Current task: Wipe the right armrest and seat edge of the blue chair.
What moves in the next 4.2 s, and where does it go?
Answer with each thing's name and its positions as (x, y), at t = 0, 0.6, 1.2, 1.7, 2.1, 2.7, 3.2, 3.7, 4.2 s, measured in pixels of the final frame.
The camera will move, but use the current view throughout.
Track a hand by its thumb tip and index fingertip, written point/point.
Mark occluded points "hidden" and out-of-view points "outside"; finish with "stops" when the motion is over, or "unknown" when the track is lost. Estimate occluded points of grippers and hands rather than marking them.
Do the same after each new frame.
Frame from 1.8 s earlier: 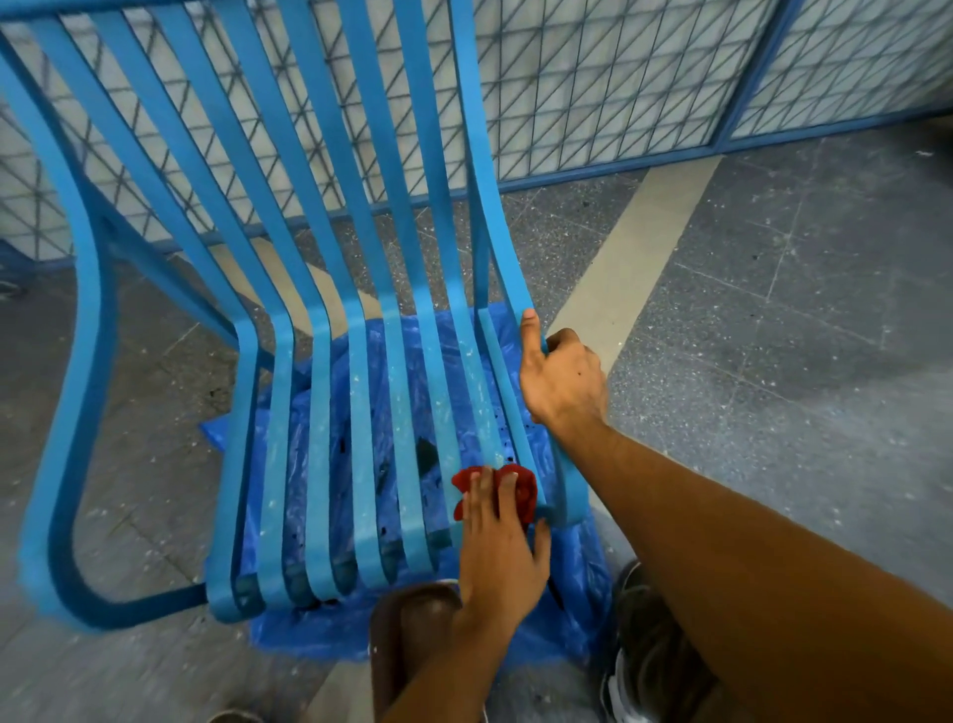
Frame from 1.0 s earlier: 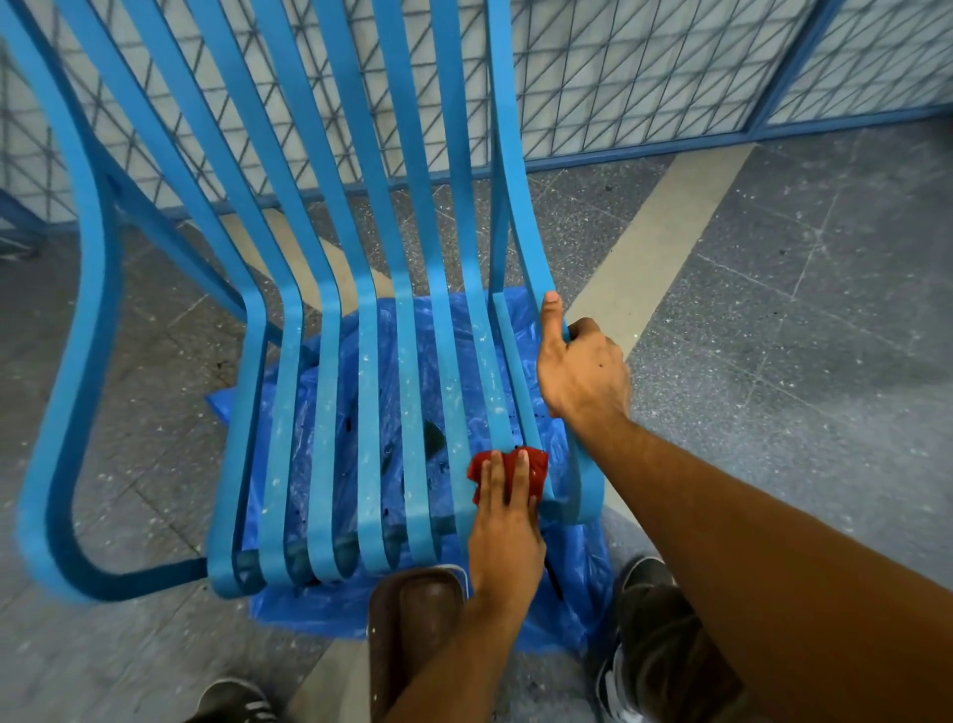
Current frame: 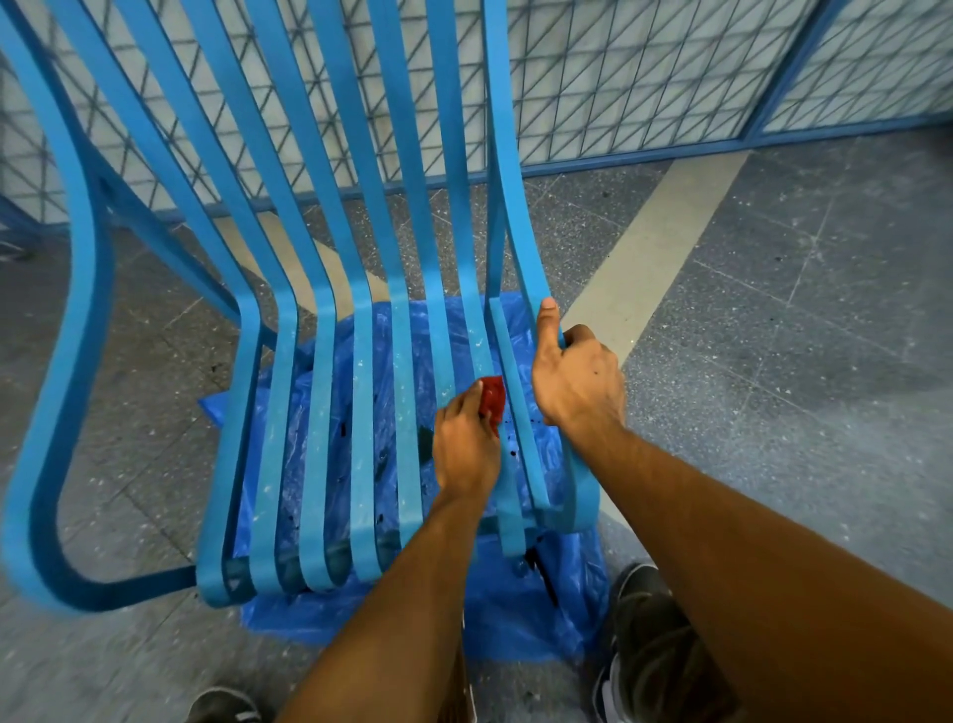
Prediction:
red cloth: (491, 400) (490, 380) (469, 288) (485, 306) (483, 345) (489, 383) (492, 351) (481, 398) (487, 413)
left hand: (484, 407)/(472, 381) (478, 391)/(481, 365) (464, 299)/(470, 267) (473, 326)/(495, 302) (456, 333)/(493, 340) (461, 381)/(496, 376) (471, 364)/(495, 352) (464, 395)/(494, 400) (464, 423)/(493, 420)
right hand: (546, 291)/(550, 342) (557, 311)/(560, 335) (513, 253)/(520, 225) stops

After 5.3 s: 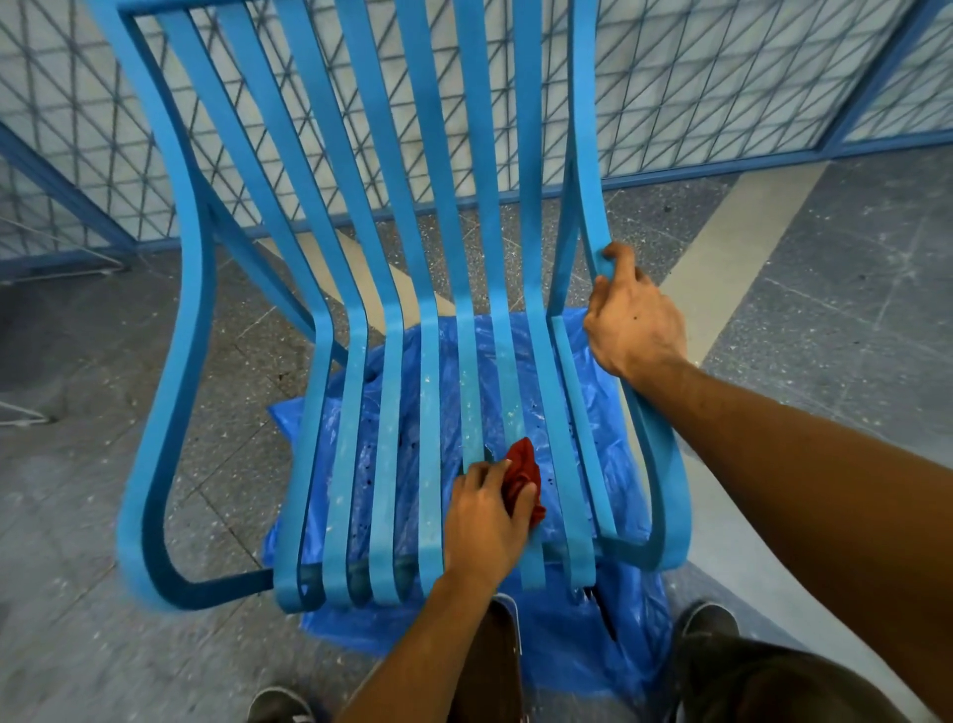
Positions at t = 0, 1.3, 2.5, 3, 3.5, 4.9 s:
red cloth: (521, 477) (525, 489) (511, 504) (520, 483) (484, 303) (512, 317)
left hand: (532, 486)/(505, 459) (501, 524)/(518, 478) (505, 539)/(499, 495) (517, 514)/(511, 472) (486, 321)/(483, 307) (493, 311)/(494, 303)
right hand: (599, 276)/(608, 254) (536, 368)/(529, 320) (566, 420)/(565, 417) (550, 422)/(561, 408) (523, 465)/(539, 420) (522, 458)/(540, 415)

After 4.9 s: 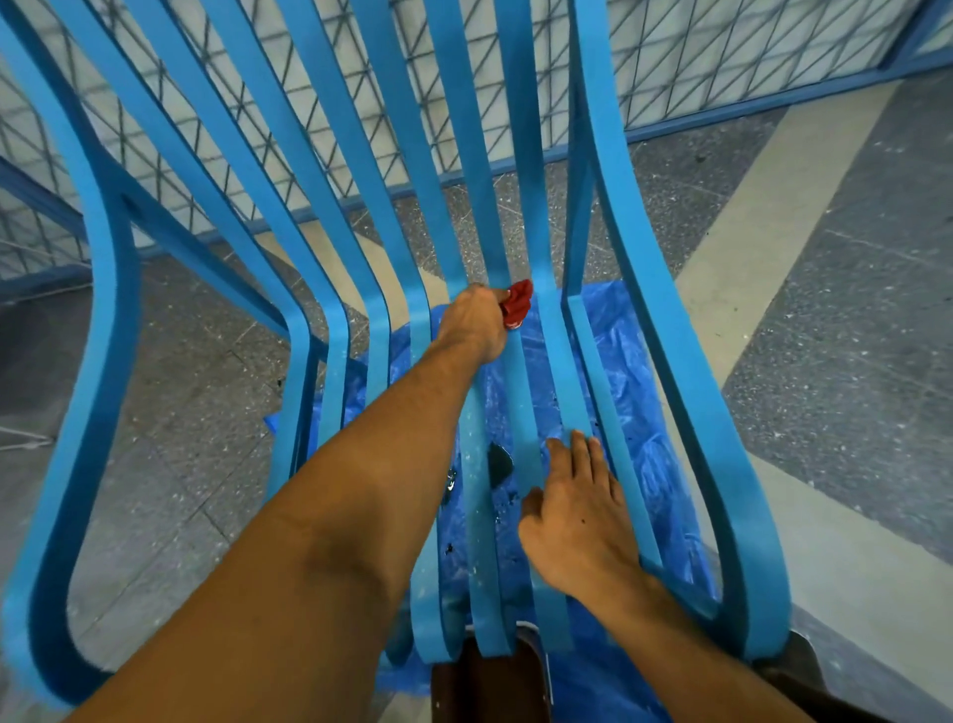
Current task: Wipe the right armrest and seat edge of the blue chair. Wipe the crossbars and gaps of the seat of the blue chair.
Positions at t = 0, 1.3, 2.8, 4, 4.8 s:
red cloth: (515, 304) (570, 645) outside (289, 590) (289, 548)
left hand: (489, 298)/(492, 287) (553, 679)/(582, 624) outside (265, 578)/(267, 561) (224, 538)/(230, 505)
right hand: (535, 487)/(555, 428) (594, 681)/(578, 613) outside (308, 585)/(327, 551) (259, 599)/(309, 510)

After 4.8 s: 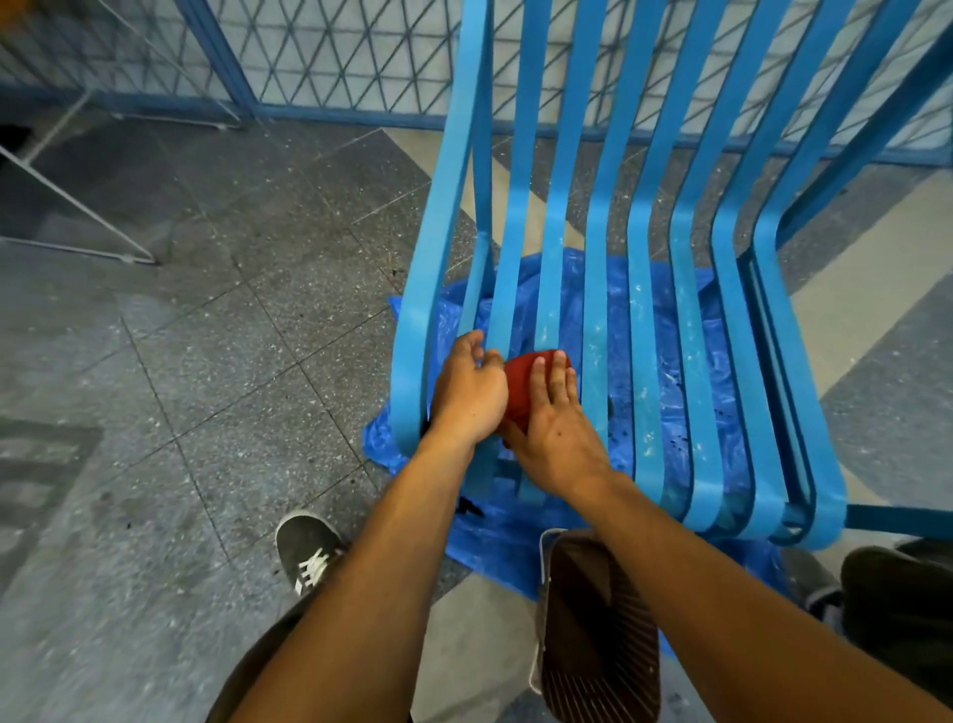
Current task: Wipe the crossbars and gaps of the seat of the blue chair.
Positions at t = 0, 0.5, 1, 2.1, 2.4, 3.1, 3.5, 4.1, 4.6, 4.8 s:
red cloth: (526, 383) (541, 357) (540, 346) (528, 321) (536, 343) (529, 302) (529, 305) (543, 203) (535, 280) (531, 313)
left hand: (492, 350)/(482, 328) (509, 343)/(512, 331) (509, 339)/(511, 321) (512, 364)/(501, 333) (509, 341)/(502, 314) (512, 323)/(497, 294) stops
right hand: (494, 417)/(545, 357) (518, 403)/(538, 345) (523, 390)/(538, 333) (529, 348)/(543, 299) (532, 383)/(544, 327) (533, 325)/(546, 277) (533, 330)/(551, 279) (550, 212)/(571, 181) (546, 290)/(548, 255) (542, 334)/(545, 289)

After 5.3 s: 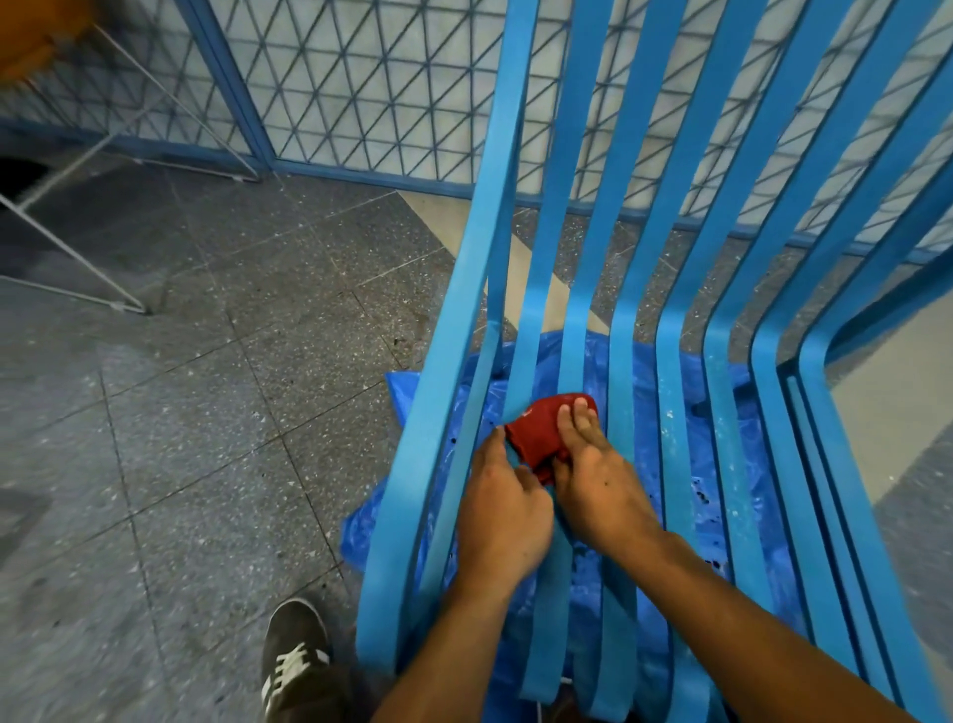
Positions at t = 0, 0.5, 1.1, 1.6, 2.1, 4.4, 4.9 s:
red cloth: (545, 429) (546, 606) (575, 669) (572, 521) (583, 497) hidden (446, 381)
left hand: (521, 462)/(503, 416) (526, 467)/(518, 430) (584, 500)/(578, 514) (584, 497)/(589, 497) (608, 531)/(551, 420) unknown
right hand: (559, 453)/(568, 398) (567, 648)/(535, 575) (605, 647)/(581, 624) (608, 579)/(557, 486) (636, 448)/(595, 395) (493, 426)/(513, 352) (494, 423)/(513, 337)

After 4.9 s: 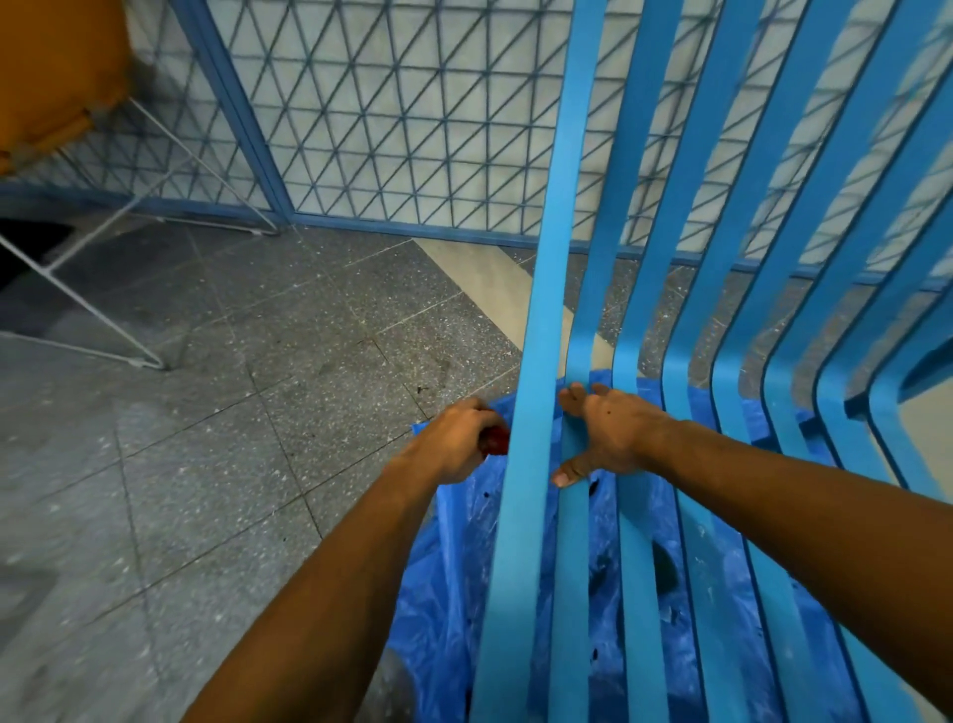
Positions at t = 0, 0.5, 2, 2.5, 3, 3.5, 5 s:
red cloth: (494, 440) (407, 366) outside outside outside outside outside
left hand: (499, 435)/(518, 438) (408, 377)/(397, 334) outside outside/(776, 713) outside outside outside
right hand: (553, 487)/(561, 389) (582, 445)/(602, 382) outside outside outside outside outside

